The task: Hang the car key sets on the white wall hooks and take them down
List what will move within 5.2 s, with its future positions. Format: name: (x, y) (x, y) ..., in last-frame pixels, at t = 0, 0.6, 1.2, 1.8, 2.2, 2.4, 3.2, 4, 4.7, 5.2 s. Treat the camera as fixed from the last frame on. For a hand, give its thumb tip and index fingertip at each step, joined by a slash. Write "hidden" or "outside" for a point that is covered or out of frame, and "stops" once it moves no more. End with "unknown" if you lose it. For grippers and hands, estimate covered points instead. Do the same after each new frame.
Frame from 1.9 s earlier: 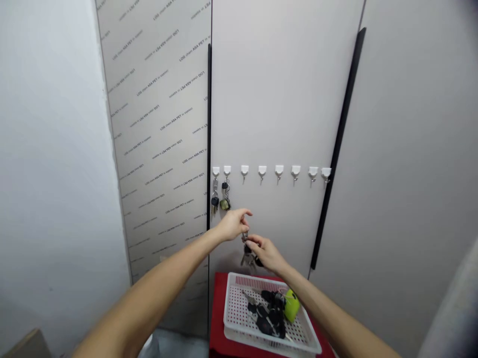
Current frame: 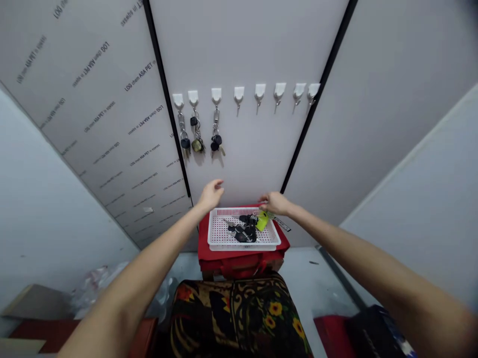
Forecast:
key set with lime tag and strap: (264, 219) (263, 219) (256, 199) (251, 169) (243, 156) (244, 163) (238, 163) stops
small black key bunch: hidden hidden hidden hidden hidden hidden hidden (248, 221) (259, 162) (258, 119)
left hand: (222, 190)/(223, 182) (241, 222)/(241, 216) (238, 182)/(241, 182) (237, 141)/(228, 127) (244, 144)/(247, 146) (246, 146)/(248, 150) (240, 150)/(241, 155) (229, 194)/(231, 188) (260, 165)/(264, 168) (258, 127)/(256, 122)
right hand: (260, 208)/(257, 204) (258, 209)/(259, 213) (256, 188)/(261, 194) (242, 130)/(240, 135) (236, 118)/(238, 121) (235, 112)/(236, 118) (236, 120)/(242, 127) (251, 227)/(249, 229) (264, 147)/(264, 149) (264, 102)/(261, 105)

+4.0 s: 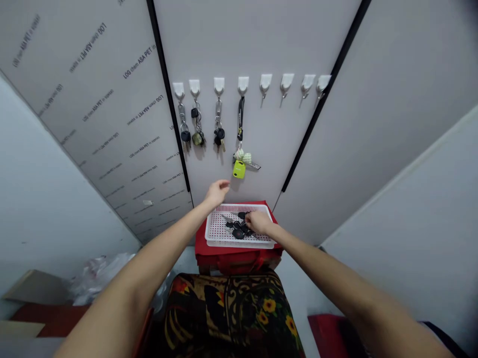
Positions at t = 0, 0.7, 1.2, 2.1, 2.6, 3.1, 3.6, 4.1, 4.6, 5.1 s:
small black key bunch: (247, 218) (261, 157) (263, 112) (261, 116) stops
black-headed keys on ring: hidden (247, 214) (247, 214) (245, 216) (248, 197) (259, 182) (265, 178) (289, 102) (281, 113) (281, 113)
left hand: (228, 189)/(231, 184) (262, 161)/(265, 164) (262, 120)/(260, 115) (236, 207)/(239, 203) (245, 207)/(246, 200) (253, 189)/(254, 189) (267, 167)/(268, 171) (271, 134)/(271, 124) (249, 174)/(254, 169) (228, 225)/(234, 225)
right hand: (250, 224)/(248, 226) (267, 142)/(267, 144) (269, 94)/(266, 97) (252, 221)/(248, 220) (249, 196)/(250, 196) (258, 180)/(261, 183) (275, 169)/(267, 171) (295, 90)/(289, 99) (292, 116)/(290, 114) (243, 228)/(243, 230)

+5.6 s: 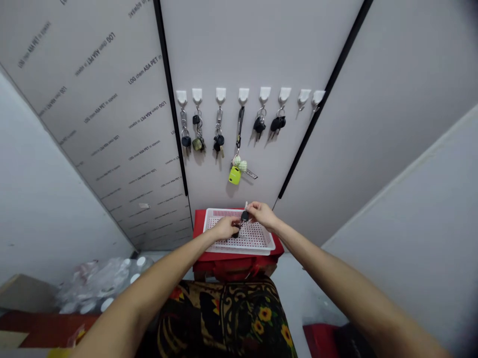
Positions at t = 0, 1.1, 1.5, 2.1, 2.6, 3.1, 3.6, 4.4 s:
key set with oval black fob: (245, 216) (279, 170) (298, 118) (294, 126) stops
black car keys on ring: hidden (236, 229) (236, 229) (236, 229) (232, 231) (236, 225) (308, 133) (310, 122)
left hand: (238, 230)/(243, 224) (276, 172)/(277, 168) (294, 132)/(294, 118) (250, 185)/(253, 181) (224, 227)/(227, 226) (230, 219)/(236, 216) (303, 141)/(307, 132) (271, 157)/(272, 150)
right hand: (246, 209)/(248, 212) (289, 163)/(288, 166) (311, 104)/(313, 106) unknown

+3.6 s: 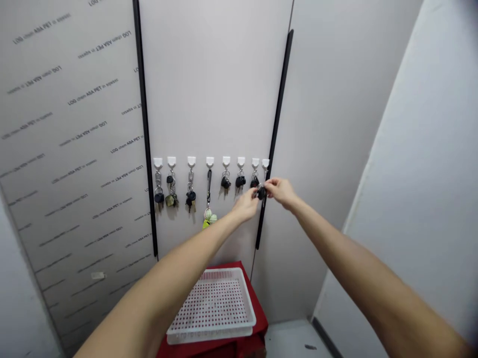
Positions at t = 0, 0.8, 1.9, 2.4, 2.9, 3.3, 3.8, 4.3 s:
black key set with silver clasp: (159, 195) (159, 195) (159, 195) (158, 180) (157, 178) (156, 207) hidden hidden
key set with round gold charm: (171, 194) (171, 194) (171, 194) (171, 194) (165, 185) (170, 191) (202, 280) hidden
black key bunch with metal clip: (190, 195) (190, 195) (190, 195) (186, 194) (186, 188) (185, 200) (214, 289) (217, 301)
black car keys on ring: (261, 192) (264, 181) stops
left hand: (256, 201)/(259, 192) (235, 212)/(236, 205) (184, 212)/(165, 177) (168, 192)/(159, 186) (163, 183)/(164, 187) (168, 184)/(169, 192) (200, 283)/(202, 284) (199, 292)/(202, 293)

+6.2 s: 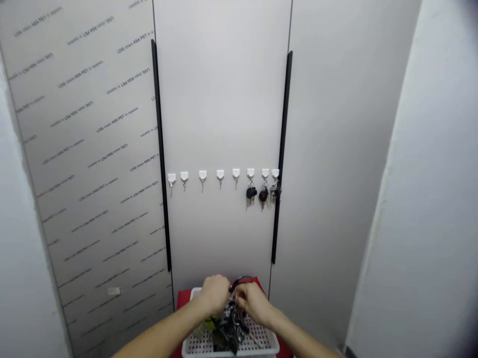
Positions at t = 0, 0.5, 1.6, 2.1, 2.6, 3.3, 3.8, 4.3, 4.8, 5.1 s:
black-headed keys on ring: (251, 193) (251, 193) (253, 187) (256, 175) (243, 225) hidden hidden hidden hidden hidden
key set with oval black fob: (264, 195) (264, 195) (265, 200) (261, 221) (244, 294) (248, 302) (248, 302) hidden hidden hidden
black car keys on ring: (276, 192) (276, 192) (276, 192) (276, 192) (276, 192) (276, 189) (282, 179) (242, 292) hidden hidden
left hand: (226, 293)/(227, 294) (242, 242)/(240, 237) (250, 187)/(250, 186) (255, 174)/(254, 173) (238, 223)/(243, 223) (205, 317)/(213, 313) (203, 325)/(213, 315) (196, 321)/(205, 308) (198, 263)/(202, 283) (189, 210)/(198, 239)
right hand: (242, 300)/(236, 304) (268, 205)/(267, 203) (262, 188)/(262, 186) (257, 212)/(258, 211) (247, 284)/(243, 280) (272, 190)/(281, 188) (277, 183)/(282, 182) (240, 299)/(241, 291) (226, 290)/(235, 297) (224, 208)/(219, 234)

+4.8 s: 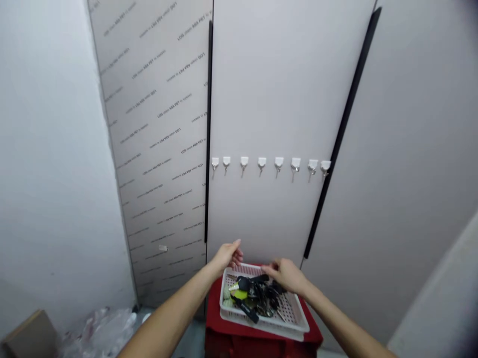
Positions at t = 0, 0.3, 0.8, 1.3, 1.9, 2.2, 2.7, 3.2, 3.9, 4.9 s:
black car keys on ring: hidden hidden hidden (258, 280) (243, 257) (233, 245) (214, 179) stops
left hand: (239, 239)/(242, 256) (239, 191)/(246, 218) (240, 210)/(247, 238) (246, 291)/(250, 282) (239, 256)/(239, 252) (228, 242)/(229, 238) (211, 185)/(211, 177) (210, 184)/(210, 179) (210, 181)/(213, 178) (238, 277)/(240, 271)
right hand: (264, 267)/(271, 276) (273, 193)/(266, 216) (260, 210)/(258, 232) (268, 279)/(259, 277) (248, 264)/(240, 262) (236, 239)/(236, 244) (216, 172)/(216, 178) (212, 175)/(214, 180) (214, 173)/(215, 178) (255, 280)/(251, 275)

